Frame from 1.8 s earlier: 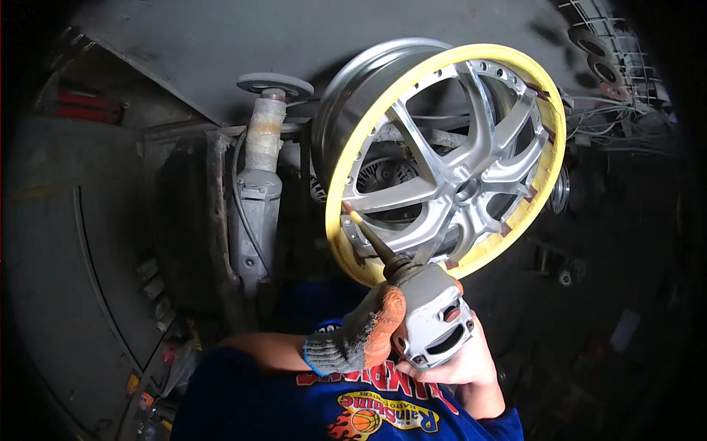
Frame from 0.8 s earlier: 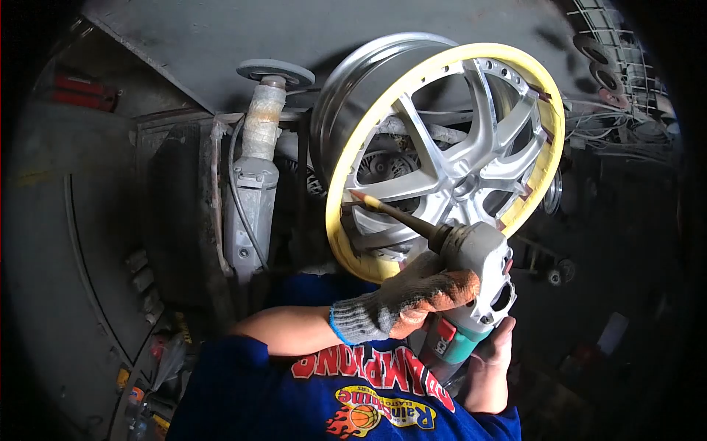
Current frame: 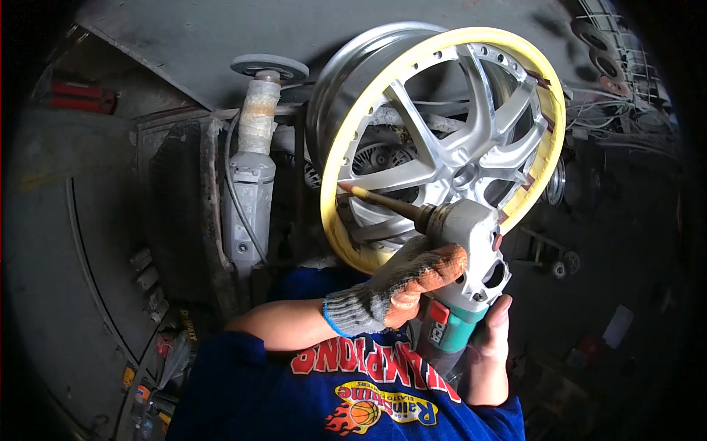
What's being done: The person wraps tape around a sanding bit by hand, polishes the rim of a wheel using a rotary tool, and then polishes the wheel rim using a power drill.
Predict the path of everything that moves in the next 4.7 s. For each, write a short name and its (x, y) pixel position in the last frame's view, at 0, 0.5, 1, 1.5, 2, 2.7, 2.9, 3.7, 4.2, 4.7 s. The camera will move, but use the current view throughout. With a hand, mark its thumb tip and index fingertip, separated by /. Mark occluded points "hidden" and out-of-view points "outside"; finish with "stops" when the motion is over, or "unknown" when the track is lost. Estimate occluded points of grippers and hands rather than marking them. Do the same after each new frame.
green and silver angle grinder with long sanding bit: (464, 260) (461, 261) (459, 265) (460, 267) (453, 270) (448, 280) (446, 281) (437, 291) (432, 289) (433, 285)
left hand: (434, 250)/(471, 257) (431, 251)/(458, 248) (435, 285)/(461, 263) (423, 277)/(451, 257) (410, 272)/(442, 266) (400, 269)/(438, 268) (400, 270)/(431, 261) (402, 287)/(433, 265) (390, 288)/(429, 258) (405, 280)/(421, 260)

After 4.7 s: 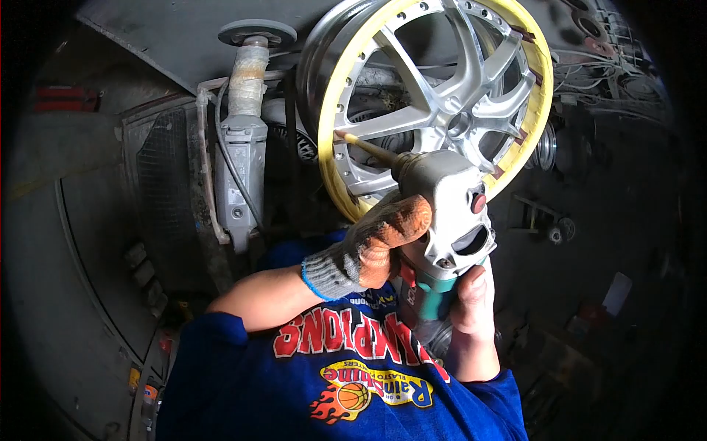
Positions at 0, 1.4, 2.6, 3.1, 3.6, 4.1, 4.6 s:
green and silver angle grinder with long sanding bit: (444, 216) (443, 220) (462, 252) (412, 277) (402, 267) (398, 255) (406, 243)
left hand: (412, 219)/(426, 200) (395, 223)/(424, 195) (445, 274)/(478, 225) (347, 304)/(452, 253) (331, 235)/(440, 245) (335, 216)/(415, 255) (356, 179)/(454, 228)
right hand: (481, 279)/(432, 226) (474, 282)/(421, 236) (453, 330)/(452, 238) (403, 336)/(416, 264) (408, 331)/(417, 233) (405, 321)/(414, 218) (404, 321)/(415, 221)

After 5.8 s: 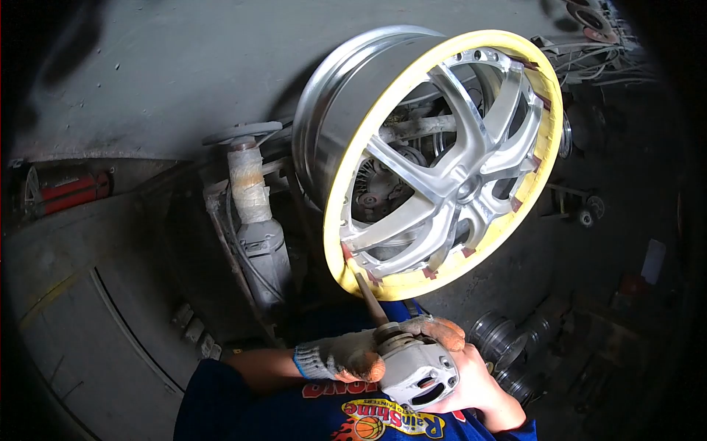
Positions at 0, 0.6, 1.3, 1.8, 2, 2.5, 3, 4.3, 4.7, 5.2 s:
left hand: (346, 363)/(456, 338) (339, 367)/(447, 343) (373, 379)/(444, 346) (387, 382)/(450, 350) (349, 392)/(449, 353) (378, 388)/(439, 354) (401, 383)/(434, 355) (386, 373)/(432, 354) (390, 352)/(405, 360) (378, 375)/(446, 342)
right hand: (413, 404)/(421, 334) (413, 407)/(420, 338) (410, 412)/(416, 353) (407, 408)/(417, 348) (408, 411)/(412, 358) (407, 408)/(412, 362) (406, 410)/(411, 363) (403, 410)/(406, 356) (404, 408)/(408, 364) (402, 403)/(410, 357)

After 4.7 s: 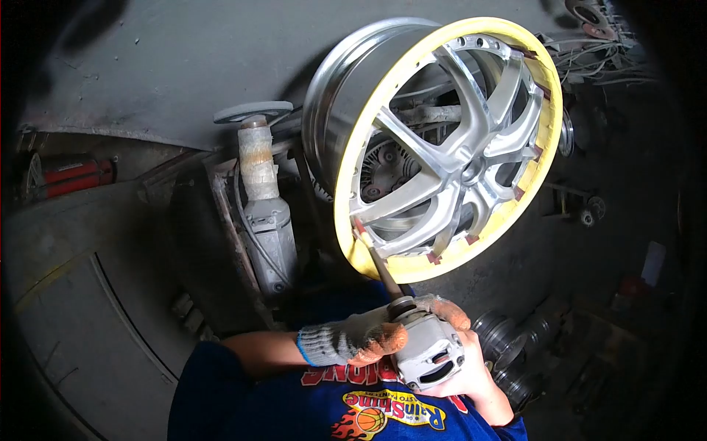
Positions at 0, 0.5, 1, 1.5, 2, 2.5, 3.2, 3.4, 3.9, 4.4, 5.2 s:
green and silver angle grinder with long sanding bit: (424, 343) (427, 342) (438, 336) (434, 340) (431, 356) (429, 362) (442, 361) (497, 375) (453, 347) (387, 406) (341, 291)
blue Makita cordless drill: hidden hidden hidden hidden hidden hidden hidden hidden (501, 166) (501, 166) (553, 172)
left hand: (395, 331)/(410, 340) (391, 336)/(454, 315) (399, 316)/(463, 309) unknown
right hand: (412, 387)/(416, 339) (410, 382)/(417, 332) (419, 381)/(424, 328) (417, 384)/(424, 327) (410, 387)/(418, 337) (410, 387)/(419, 338) (415, 385)/(423, 339) (444, 385)/(459, 336) (500, 419)/(525, 340) (531, 166)/(532, 163) (543, 171)/(540, 174)

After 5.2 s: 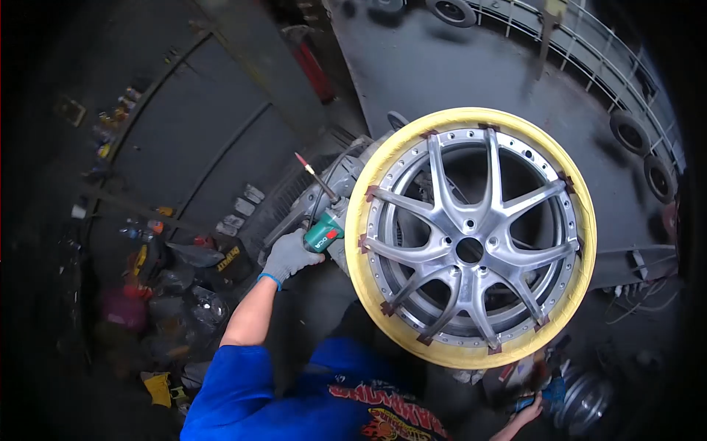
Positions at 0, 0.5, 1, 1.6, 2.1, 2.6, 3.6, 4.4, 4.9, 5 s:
green and silver angle grinder with long sanding bit: (328, 224) (332, 215) (330, 207) stops
blue Makita cordless drill: (547, 394) (530, 377) (420, 191) (410, 182) (409, 179) (406, 167) stops
left hand: (321, 262)/(306, 244) (320, 242)/(308, 219) (315, 231)/(302, 210) (402, 199)/(416, 218) (403, 197)/(422, 212) (403, 182)/(420, 201) (399, 176)/(420, 196) (397, 183)/(428, 200) (399, 175)/(428, 188) (398, 171)/(426, 184)
right hand: (540, 390)/(534, 392) (502, 402)/(540, 383) (414, 245)/(434, 229) (405, 223)/(415, 215) (403, 215)/(411, 207) (404, 205)/(413, 196) stops

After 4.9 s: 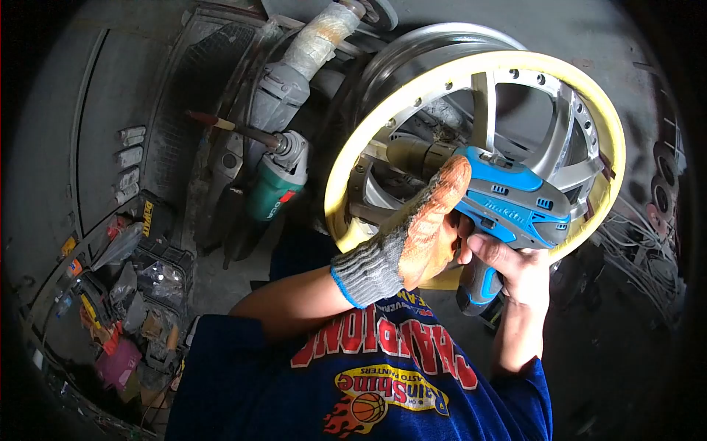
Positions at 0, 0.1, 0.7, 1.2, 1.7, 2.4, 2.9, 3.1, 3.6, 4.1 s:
blue Makita cordless drill: (499, 198) (498, 196) (498, 200) (498, 197) (493, 196) (500, 216) (495, 202) (494, 203) (498, 210) (494, 200)
left hand: (453, 167)/(479, 168) (451, 162)/(478, 164) (454, 173)/(481, 173) (449, 170)/(471, 164) (446, 163)/(475, 172) (454, 184)/(476, 177) (450, 167)/(478, 175) (449, 168)/(475, 172) (452, 183)/(471, 178) (451, 169)/(471, 167)
right hand: (473, 245)/(476, 216) (470, 239)/(474, 210) (472, 244)/(475, 213) (471, 239)/(473, 212) (463, 240)/(472, 204) (470, 262)/(477, 220) (465, 243)/(471, 208) (465, 243)/(471, 207) (468, 254)/(472, 221) (466, 238)/(468, 212)

